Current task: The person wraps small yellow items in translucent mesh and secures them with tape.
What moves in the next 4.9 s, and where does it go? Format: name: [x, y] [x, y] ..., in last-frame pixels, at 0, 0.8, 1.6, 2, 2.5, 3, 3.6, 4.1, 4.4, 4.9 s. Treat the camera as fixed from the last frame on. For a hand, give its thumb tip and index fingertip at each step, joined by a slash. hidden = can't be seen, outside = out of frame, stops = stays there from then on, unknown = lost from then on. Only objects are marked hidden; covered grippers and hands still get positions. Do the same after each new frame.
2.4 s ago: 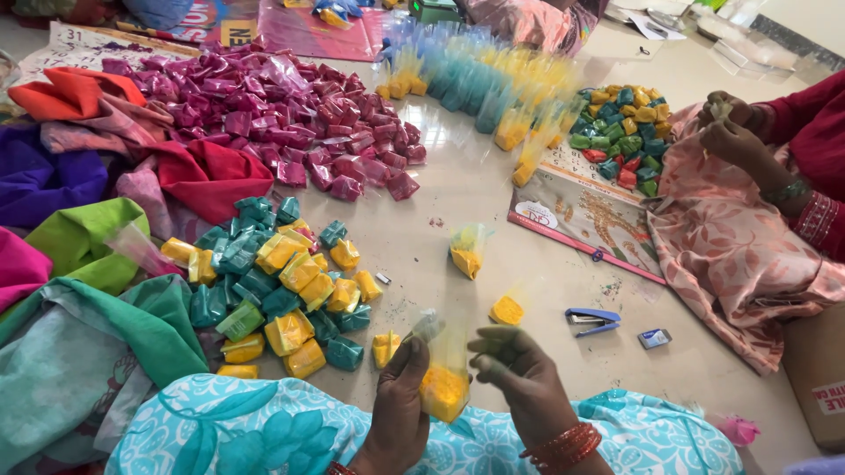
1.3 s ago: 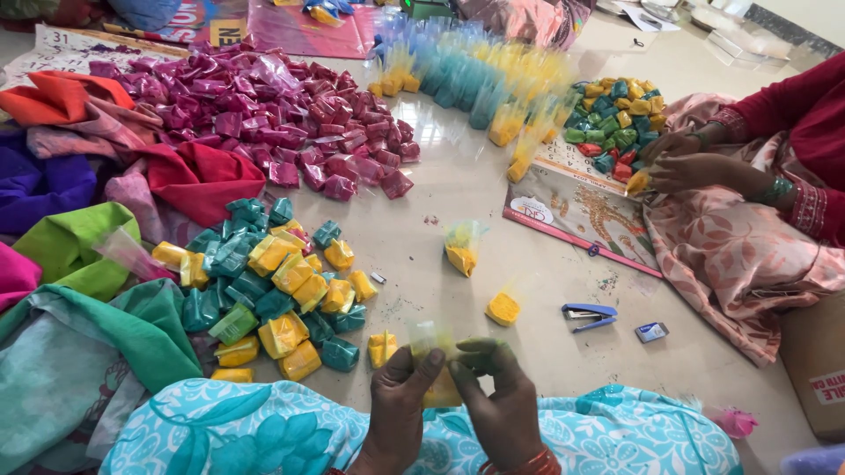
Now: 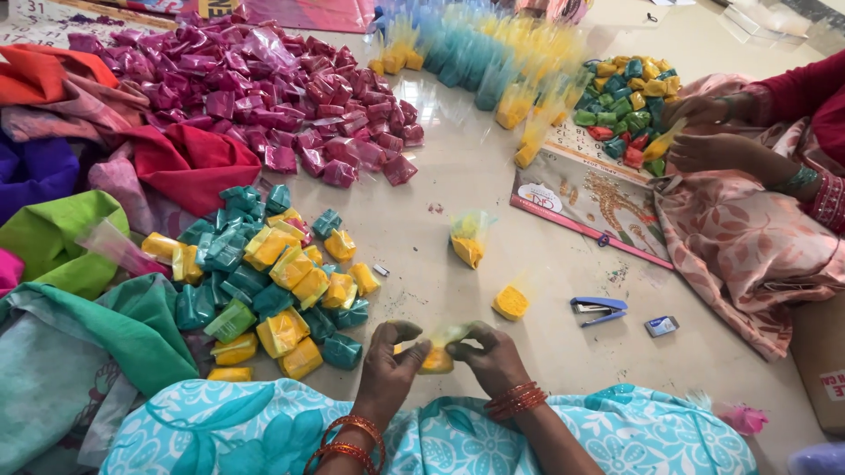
clear packet of yellow powder: [436, 356] [440, 353] [433, 370] stops
left hand: [426, 344]/[417, 332] [423, 340]/[426, 340] [420, 360]/[415, 356] [426, 362]/[415, 357] [426, 366]/[414, 357] [406, 361]/[411, 353] [406, 363]/[413, 351] [405, 363]/[411, 352] [423, 363]/[420, 352] [407, 357]/[410, 350]
right hand: [451, 349]/[450, 339] [458, 345]/[458, 331] [448, 361]/[448, 345] [439, 361]/[449, 352] [440, 359]/[442, 349] [448, 357]/[443, 345] [434, 365]/[445, 353] [444, 360]/[446, 351] [440, 361]/[445, 344] [439, 361]/[440, 353]

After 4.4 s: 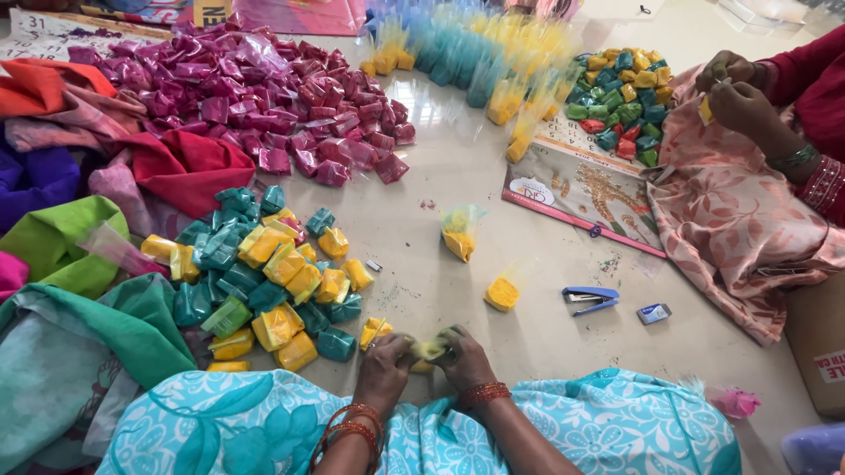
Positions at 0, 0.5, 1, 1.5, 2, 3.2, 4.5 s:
clear packet of yellow powder: [424, 360] [420, 363] [421, 358] [421, 366] [422, 369] [435, 374] [435, 372]
right hand: [433, 354]/[438, 337] [432, 355]/[433, 346] [439, 353]/[435, 343] [440, 358]/[437, 352] [435, 347]/[435, 347] [449, 344]/[437, 335] [453, 345]/[448, 340]

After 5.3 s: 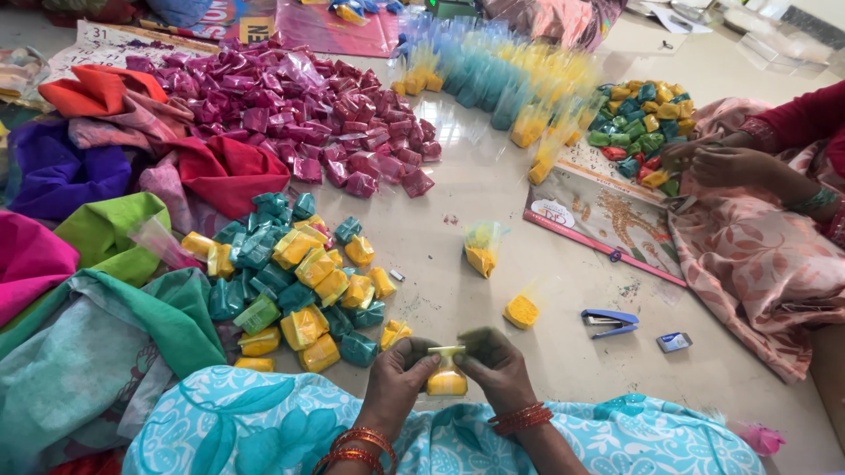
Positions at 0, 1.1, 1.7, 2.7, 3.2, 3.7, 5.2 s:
clear packet of yellow powder: [446, 381] [437, 372] [435, 380] [425, 377] [425, 385] [421, 375] [393, 313]
blue stapler: [610, 322] [610, 322] [610, 322] [478, 359] [439, 373] [434, 369] [611, 339]
left hand: [436, 357]/[438, 352] [431, 364]/[435, 352] [428, 374]/[426, 366] [418, 375]/[419, 366] [413, 377]/[419, 368] [429, 387]/[421, 347] [374, 334]/[375, 328]
right hand: [462, 358]/[464, 342] [450, 368]/[448, 351] [510, 369]/[517, 369] [484, 381]/[490, 354] [444, 393]/[436, 351] [439, 390]/[441, 366] [536, 310]/[556, 275]

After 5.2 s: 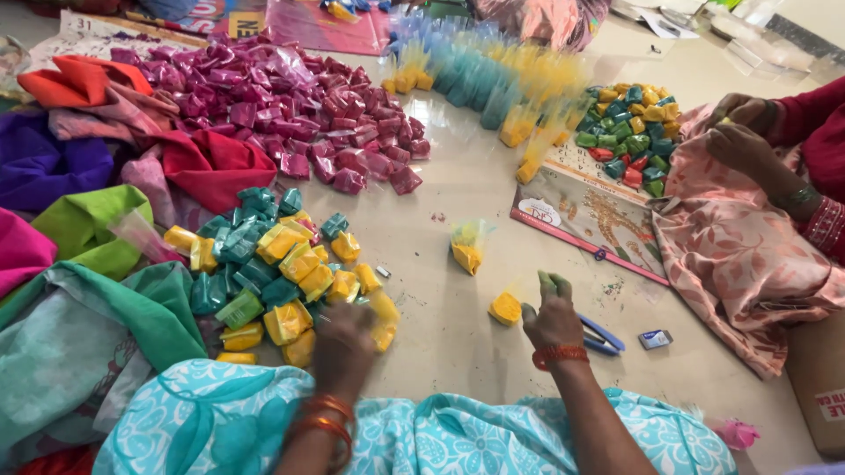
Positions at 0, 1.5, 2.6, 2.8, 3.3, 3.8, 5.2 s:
clear packet of yellow powder: [382, 309] [207, 338] stops
clear packet of yellow powder: [506, 309] [463, 384] [469, 390] [468, 389] [462, 383] [458, 374] [459, 392]
left hand: [363, 329]/[364, 323] [455, 358]/[467, 353] [452, 352]/[467, 352] [457, 361]/[461, 357] [450, 353]/[454, 355] [420, 338]/[455, 343] [444, 349]/[461, 350]
right hand: [523, 306]/[543, 273] [473, 335]/[477, 326] [481, 341]/[481, 333] [476, 339]/[476, 331] [469, 338]/[474, 328] [485, 333]/[487, 328] [503, 345]/[491, 336]

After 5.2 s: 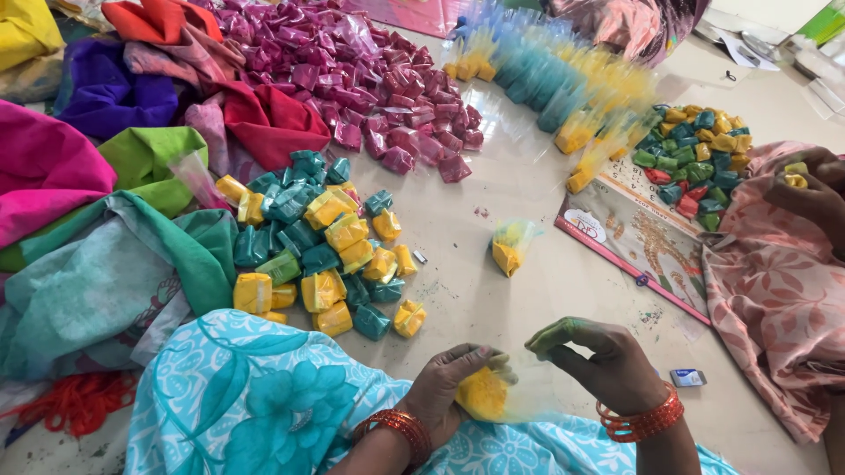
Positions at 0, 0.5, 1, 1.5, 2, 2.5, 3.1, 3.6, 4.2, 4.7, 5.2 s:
clear packet of yellow powder: [483, 393] [485, 385] [497, 392] [510, 438] [505, 430] [500, 432] [503, 429] [493, 410] [497, 414] [512, 429] [506, 404]
left hand: [485, 349]/[500, 353] [489, 348]/[495, 349] [503, 362]/[507, 360] [516, 410]/[519, 407] [495, 375]/[518, 389] [494, 377]/[514, 403] [496, 381]/[524, 389] [494, 370]/[515, 370] [503, 381]/[517, 376] [508, 391]/[516, 391] [505, 383]/[505, 374]
right hand: [548, 357]/[537, 345] [570, 340]/[559, 321] [550, 363]/[554, 352] [527, 363]/[524, 354] [537, 418]/[550, 385] [525, 442]/[528, 392] [568, 417]/[564, 399] [581, 412]/[566, 382] [550, 410]/[558, 393] [547, 376]/[549, 366] [515, 345]/[521, 338]

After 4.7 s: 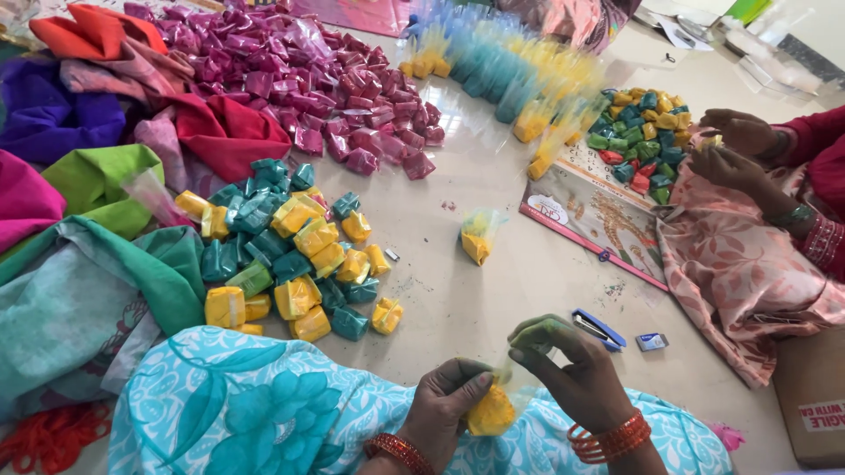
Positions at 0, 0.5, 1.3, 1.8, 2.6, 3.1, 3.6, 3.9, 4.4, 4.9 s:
clear packet of yellow powder: [491, 410] [483, 388] [486, 392] [464, 387] [457, 378] [455, 365] [448, 368] [458, 347] [453, 358] [470, 344]
left hand: [485, 375]/[493, 375] [481, 368]/[481, 360] [477, 366]/[485, 364] [443, 340]/[457, 334] [451, 342]/[457, 332] [440, 335]/[441, 329] [450, 341]/[447, 335] [466, 364]/[453, 327] [440, 341]/[449, 331] [455, 364]/[453, 358]
right hand: [518, 356]/[519, 347] [486, 331]/[491, 324] [486, 315]/[486, 307] [487, 363]/[488, 333] [473, 359]/[482, 341] [487, 355]/[482, 342] [462, 361]/[469, 345] [478, 345]/[480, 328] [480, 351]/[481, 328] [502, 334]/[494, 320]

